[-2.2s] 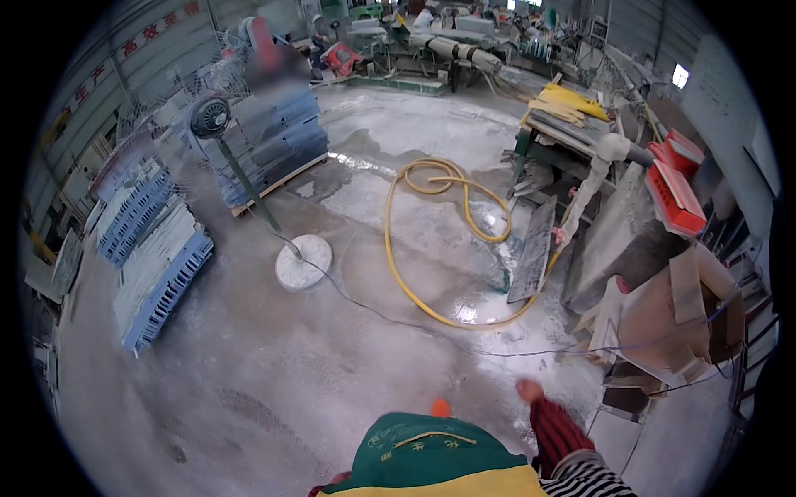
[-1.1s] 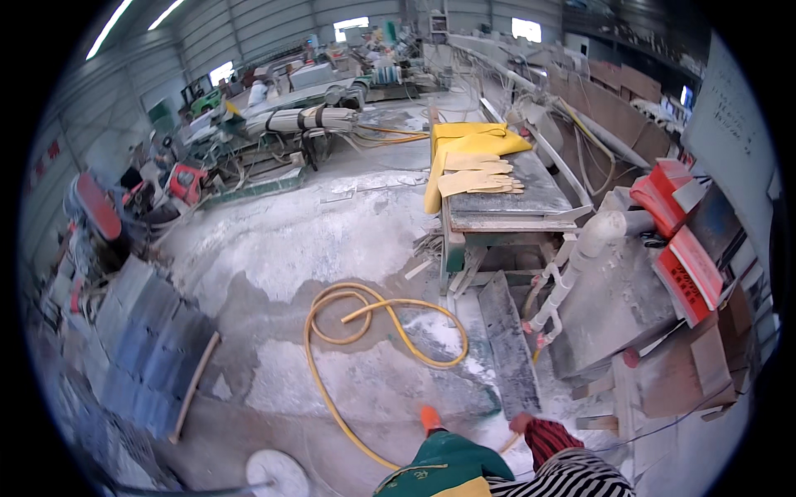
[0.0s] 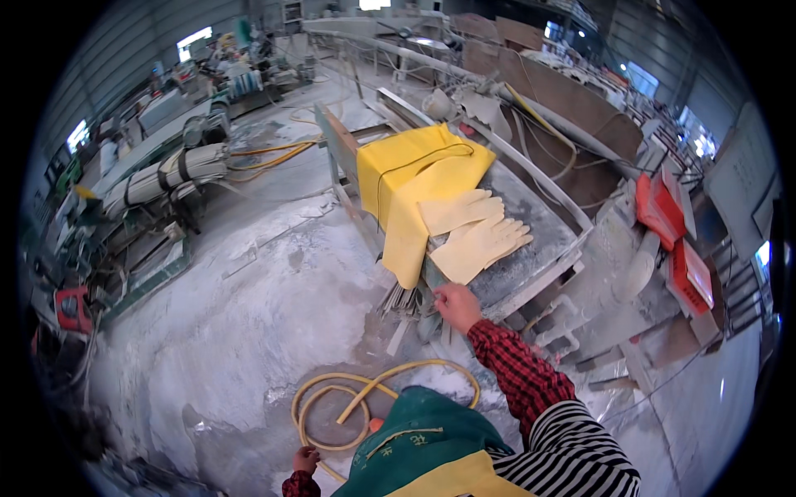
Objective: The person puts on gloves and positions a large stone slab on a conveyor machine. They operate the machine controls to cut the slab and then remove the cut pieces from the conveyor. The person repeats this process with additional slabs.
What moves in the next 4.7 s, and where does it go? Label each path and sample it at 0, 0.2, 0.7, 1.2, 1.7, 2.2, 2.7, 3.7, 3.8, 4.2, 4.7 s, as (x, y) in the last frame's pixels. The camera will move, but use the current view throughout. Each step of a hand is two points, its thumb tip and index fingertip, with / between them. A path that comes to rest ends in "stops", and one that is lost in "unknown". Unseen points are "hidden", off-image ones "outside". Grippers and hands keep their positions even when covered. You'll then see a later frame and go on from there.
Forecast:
cream rubber glove: (478, 250) (476, 248) (451, 170) (251, 197) (256, 193) (242, 166) (238, 129) (246, 192) (257, 191) (271, 203) (274, 202)
left hand: (317, 451)/(316, 448) (309, 428)/(309, 426) (281, 298)/(282, 297) (287, 194)/(286, 189) (265, 230)/(268, 233) (253, 158)/(259, 154) (251, 115)/(255, 110) (271, 205)/(274, 204) (273, 209)/(278, 207) (276, 215)/(276, 206) (285, 214)/(285, 217)
right hand: (436, 304)/(439, 296) (444, 286)/(446, 267) (442, 141)/(445, 140) (290, 207)/(288, 207) (245, 212)/(249, 213) (249, 202)/(250, 199) (242, 171)/(245, 166) (255, 205)/(256, 203) (260, 207)/(262, 205) (282, 210)/(285, 209) (278, 191)/(275, 188)

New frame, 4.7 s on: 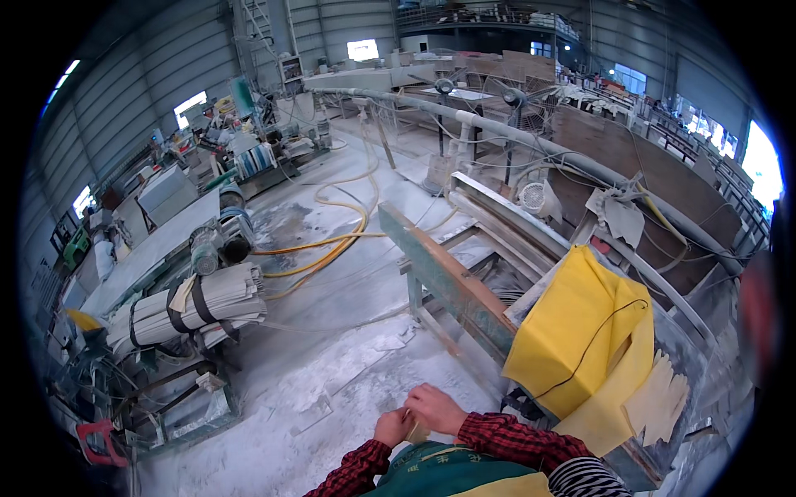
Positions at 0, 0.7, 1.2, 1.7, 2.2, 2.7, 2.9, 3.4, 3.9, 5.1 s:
cream rubber glove: (417, 431) hidden hidden (450, 364) (445, 356) (455, 361) (457, 363) (487, 376) (567, 393) (667, 468)
left hand: (413, 418)/(410, 416) (450, 410)/(438, 413) (435, 392)/(427, 392) (454, 397)/(453, 394) (459, 399)/(456, 398) (464, 404)/(462, 400) (465, 408)/(462, 405) (488, 433)/(487, 429) (528, 435)/(526, 426) outside
right hand: (413, 410)/(407, 405) (437, 398)/(441, 398) (416, 377)/(409, 379) (432, 354)/(425, 357) (424, 349)/(427, 347) (433, 353)/(435, 348) (434, 352)/(436, 348) (459, 357)/(461, 350) (598, 352)/(593, 328) (702, 439)/(710, 415)

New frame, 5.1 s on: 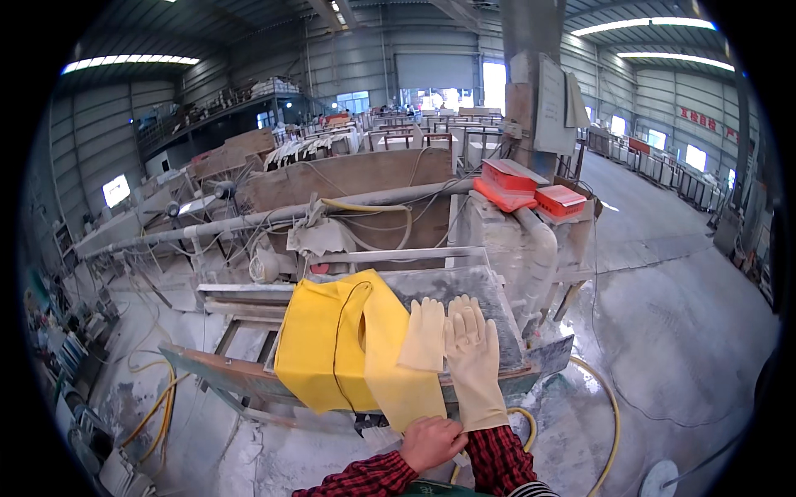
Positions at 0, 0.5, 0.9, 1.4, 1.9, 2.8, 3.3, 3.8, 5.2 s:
cream rubber glove: (474, 370) (488, 404) (544, 479) (548, 484) (540, 476) (486, 442) (431, 451) (418, 461) (365, 466)
cream rubber glove: (423, 334) (423, 334) (423, 334) (423, 335) (420, 334) (406, 367) (373, 410) (363, 427) (281, 412)
left hand: (465, 438)/(451, 440) (420, 435)/(421, 434) (406, 389)/(413, 391) (412, 363)/(414, 363) (410, 359)/(408, 358) (408, 379)/(413, 372) (380, 426)/(389, 421) (383, 444)/(391, 434) (308, 386)/(308, 367)
right hand: (488, 324)/(475, 304) (490, 353)/(480, 349) (565, 436)/(558, 428) (569, 457)/(567, 445) (557, 446)/(550, 442) (446, 410)/(452, 401) (373, 437)/(386, 437) (358, 453)/(369, 457) (310, 471)/(324, 469)

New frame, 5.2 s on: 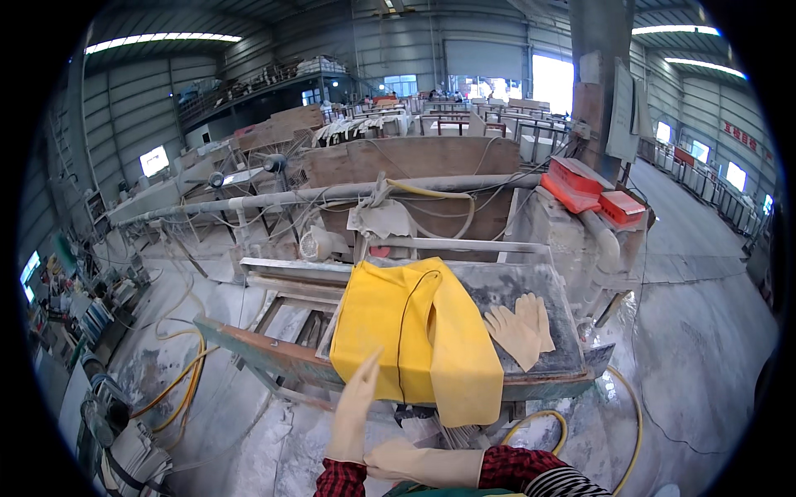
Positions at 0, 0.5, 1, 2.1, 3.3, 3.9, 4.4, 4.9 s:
cream rubber glove: (423, 463) (424, 469) (426, 471) (358, 472) (292, 398) (233, 369) (201, 337) (190, 335)
cream rubber glove: (354, 410) (362, 424) (356, 416) (284, 423) (274, 494) (224, 496) (200, 481) (185, 453)
left hand: (380, 380)/(380, 359) (365, 383)/(366, 373) (357, 376)/(359, 360) (265, 382)/(277, 371) (271, 465)/(287, 475) (211, 471)/(229, 479) (192, 457)/(203, 464) (180, 430)/(191, 440)
right hand: (364, 466)/(377, 464) (364, 477)/(378, 474) (362, 477)/(378, 474) outside/(321, 495) (257, 418)/(253, 418) (213, 385)/(217, 386) (184, 348)/(187, 350) (173, 348)/(177, 351)

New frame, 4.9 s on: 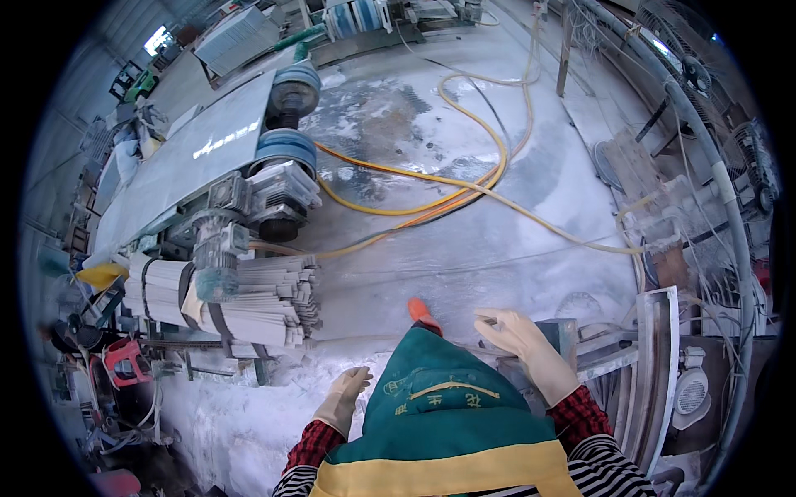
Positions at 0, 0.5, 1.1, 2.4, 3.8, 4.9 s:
cream rubber glove: (527, 350) (540, 290) (542, 259) hidden (337, 70) (269, 83)
cream rubber glove: (343, 399) (343, 305) (338, 317) (384, 240) (315, 83) (292, 106)
left hand: (365, 367)/(367, 370) (367, 276)/(370, 282) (363, 287)/(366, 299) (400, 214)/(402, 219) (304, 72)/(313, 74) (263, 94)/(264, 95)
right hand: (481, 324)/(479, 312) (495, 258)/(499, 255) (501, 230)/(503, 230) (521, 228)/(525, 236) (303, 82)/(305, 93) (259, 105)/(261, 108)

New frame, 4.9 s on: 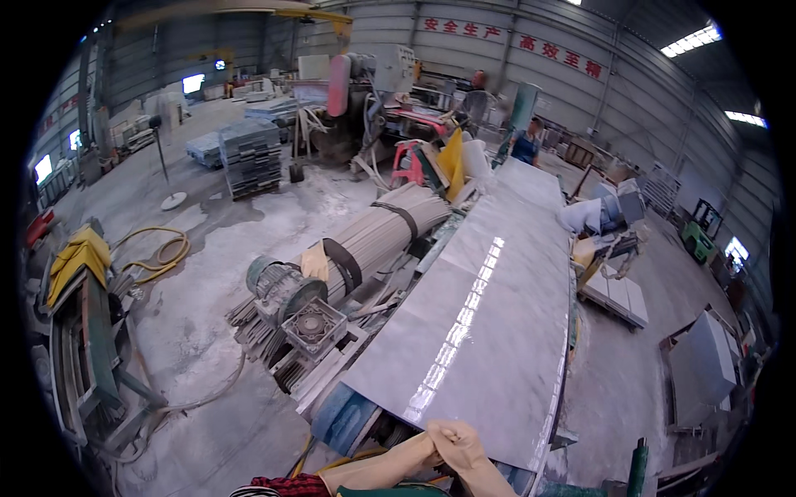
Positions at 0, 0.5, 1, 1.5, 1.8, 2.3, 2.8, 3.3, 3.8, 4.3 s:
cream rubber glove: (470, 460) hidden hidden hidden hidden (533, 488) (527, 477) (527, 472) (525, 472) (526, 448)
cream rubber glove: (379, 467) (491, 451) (468, 444) (541, 430) (450, 454) (462, 478) (456, 475) (433, 470) (421, 470) (410, 423)
left hand: (450, 444)/(461, 444) outside unknown
right hand: (430, 430)/(426, 431) (530, 408)/(527, 409) (534, 409)/(529, 407) (537, 424)/(534, 417) (537, 428)/(530, 426) (530, 434)/(525, 437) (525, 418)/(512, 416) (516, 409)/(504, 405) (499, 414)/(487, 407) (503, 391)/(514, 370)

